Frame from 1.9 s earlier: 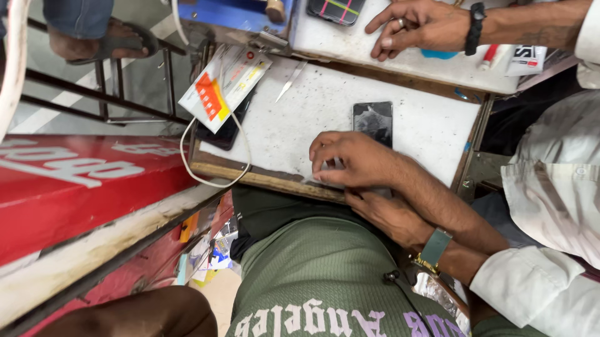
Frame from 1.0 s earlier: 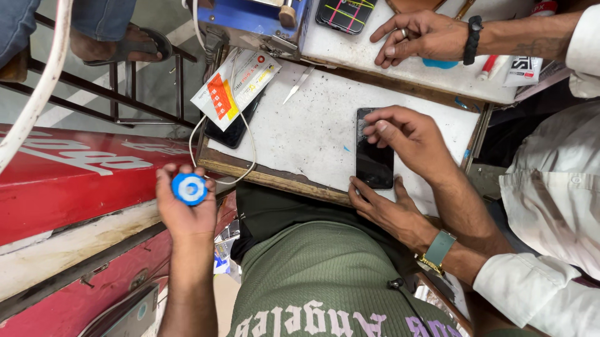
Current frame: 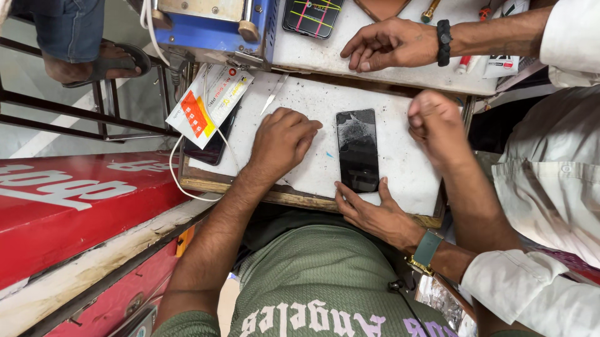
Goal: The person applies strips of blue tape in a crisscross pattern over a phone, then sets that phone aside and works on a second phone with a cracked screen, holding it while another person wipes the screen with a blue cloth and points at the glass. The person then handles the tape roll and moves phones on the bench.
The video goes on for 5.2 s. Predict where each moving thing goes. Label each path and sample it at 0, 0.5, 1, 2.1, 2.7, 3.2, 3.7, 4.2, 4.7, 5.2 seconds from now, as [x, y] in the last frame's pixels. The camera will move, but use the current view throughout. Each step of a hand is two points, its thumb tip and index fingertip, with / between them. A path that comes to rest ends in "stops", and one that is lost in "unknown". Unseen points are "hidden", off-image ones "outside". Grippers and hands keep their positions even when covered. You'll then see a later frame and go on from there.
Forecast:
small round blue wire spool: [239, 168] [294, 132] stops
thin blue plastic pry card: hidden hidden [414, 48] [328, 100] [339, 108] [337, 115] [341, 108] [339, 111] [342, 107] [343, 104]
left hand: [314, 135]/[318, 126] [418, 84]/[423, 57] [394, 67]/[397, 53] [323, 106]/[324, 96] [333, 112]/[334, 105] [331, 120]/[329, 116] [336, 114]/[335, 108] [338, 113]/[344, 107] [340, 110]/[345, 103] [340, 110]/[340, 96]
right hand: [424, 95]/[413, 113] [401, 125]/[398, 136] [396, 133]/[392, 140] [383, 138]/[380, 140] stops

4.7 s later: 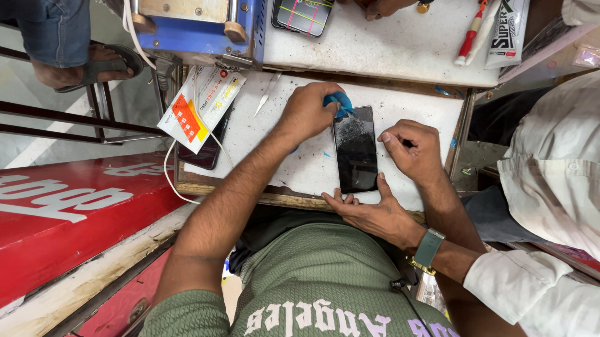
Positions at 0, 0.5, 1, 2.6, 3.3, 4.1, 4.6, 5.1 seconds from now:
small round blue wire spool: [290, 145] [290, 145] [290, 145] [290, 145] [290, 145] [286, 143] [289, 95] [293, 86]
thin blue plastic pry card: [338, 103] [340, 99] [354, 99] [357, 103] [345, 105] [351, 97] stops
left hand: [336, 106]/[342, 99] [336, 106]/[337, 91] [347, 104]/[350, 93] [344, 113]/[351, 99] [332, 112]/[343, 103] [301, 154]/[299, 125] [309, 106]/[311, 82] [319, 91]/[311, 72]
right hand: [383, 135]/[382, 137] [384, 134]/[382, 137] [384, 135]/[383, 138] [384, 172]/[345, 187] [378, 181]/[353, 189] [388, 175]/[348, 186] stops

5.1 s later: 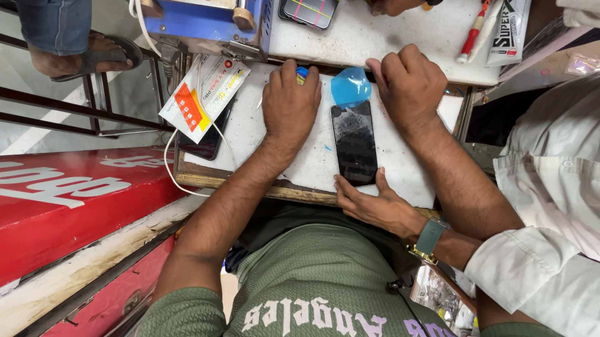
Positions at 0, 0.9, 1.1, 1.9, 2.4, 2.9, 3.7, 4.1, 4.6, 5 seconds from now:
small round blue wire spool: [299, 76] [306, 109] [305, 111] [297, 121] [289, 109] [257, 123] [305, 114] [292, 119] [252, 122] [297, 123]
left hand: [320, 89]/[313, 69] [320, 123]/[315, 107] [317, 127]/[312, 112] [311, 141]/[308, 115] [305, 127]/[302, 105] [274, 137]/[277, 118] [308, 142]/[313, 115] [302, 138]/[302, 112] [267, 139]/[261, 118] [305, 143]/[307, 119]

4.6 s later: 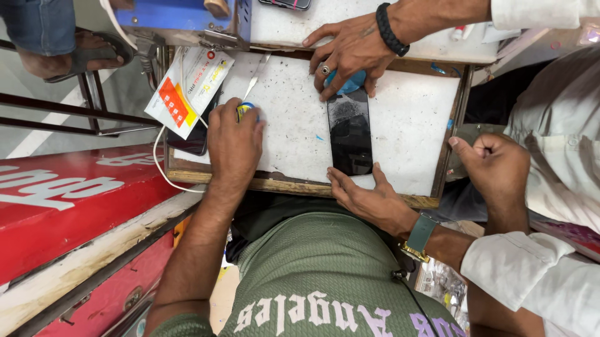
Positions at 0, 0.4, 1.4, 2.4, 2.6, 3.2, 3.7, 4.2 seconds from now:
small round blue wire spool: [246, 113] [292, 111] [229, 119] [286, 99] [274, 102] [282, 90] [234, 90] [240, 90]
left hand: [261, 130]/[254, 108] [300, 131]/[300, 106] [244, 130]/[244, 111] [295, 122]/[301, 97] [278, 124]/[286, 99] [293, 108]/[298, 87] [248, 104]/[248, 84] [251, 107]/[255, 87]
right hand: [381, 167]/[336, 178] [385, 165]/[348, 173] [370, 179]/[341, 173] [374, 170]/[345, 168] [372, 157]/[342, 162] [361, 182]/[343, 172] [368, 172]/[346, 169] [365, 168]/[340, 167]

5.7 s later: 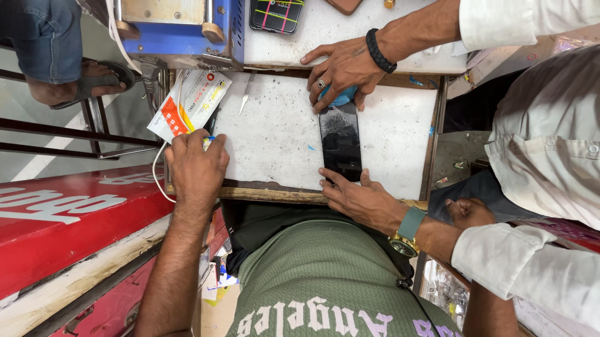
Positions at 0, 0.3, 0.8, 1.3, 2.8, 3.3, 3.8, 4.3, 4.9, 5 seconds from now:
small round blue wire spool: [207, 143] [203, 148] [204, 166] [220, 190] [252, 167] stops
white phone with cracked screen: [340, 142] [340, 142] [340, 142] [340, 142] [340, 142] [339, 148] [338, 148] [340, 153] [246, 90] [221, 44]
thin blue plastic pry card: [337, 95] [337, 95] [337, 95] [337, 95] [337, 95] [337, 95] [337, 95] [354, 94] [348, 121] [342, 129]
left hand: [223, 151]/[222, 137] [220, 155]/[219, 141] [219, 175]/[216, 159] [232, 188]/[223, 171] [261, 255]/[266, 240] [332, 115]/[344, 111] [320, 132]/[316, 106] [342, 157]/[340, 128] [250, 110]/[247, 67] [231, 80]/[216, 32]
right hand: [355, 201]/[339, 191] [356, 199]/[340, 190] [355, 201]/[340, 190] [362, 185]/[344, 177] [359, 168]/[330, 178] [364, 168]/[332, 177] [343, 171]/[359, 132] [362, 155]/[390, 119] [367, 127]/[364, 132] [358, 136]/[356, 139]

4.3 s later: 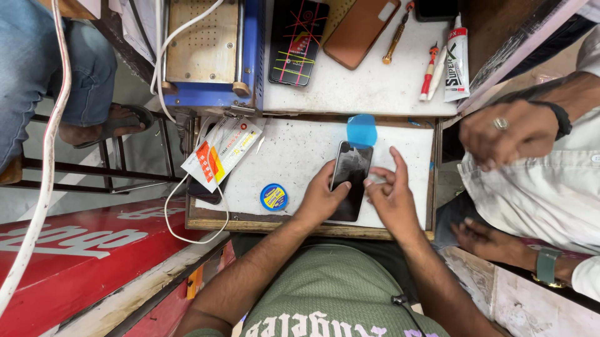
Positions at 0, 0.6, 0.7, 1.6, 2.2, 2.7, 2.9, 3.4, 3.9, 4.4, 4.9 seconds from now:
small round blue wire spool: [274, 198] [274, 198] [274, 198] [274, 198] [288, 202] [299, 206] [299, 206] [269, 196] [257, 205] [228, 190] [328, 189]
white phone with cracked screen: [349, 182] [270, 129] [250, 92] [198, 22] [200, 38] stops
thin blue plastic pry card: [362, 130] [357, 152] [351, 160] [376, 143] [379, 128] [366, 30] stops
left hand: [351, 185]/[348, 159] [272, 145]/[269, 109] [256, 120]/[244, 82] [221, 26]/outside [314, 177]/[306, 151] [301, 205]/[297, 191] [304, 202]/[305, 184] [277, 190]/[281, 176] [260, 197]/[263, 185] [233, 182]/[234, 170] [321, 199]/[327, 174]
right hand: [369, 183]/[393, 150] [373, 158]/[371, 162] [365, 166]/[363, 169] [392, 148]/[390, 147] [392, 130]/[394, 125] [337, 181]/[332, 153] [316, 218]/[303, 206] [448, 152]/[426, 163] [363, 194]/[362, 181] [461, 150]/[455, 156] [336, 194]/[330, 192]

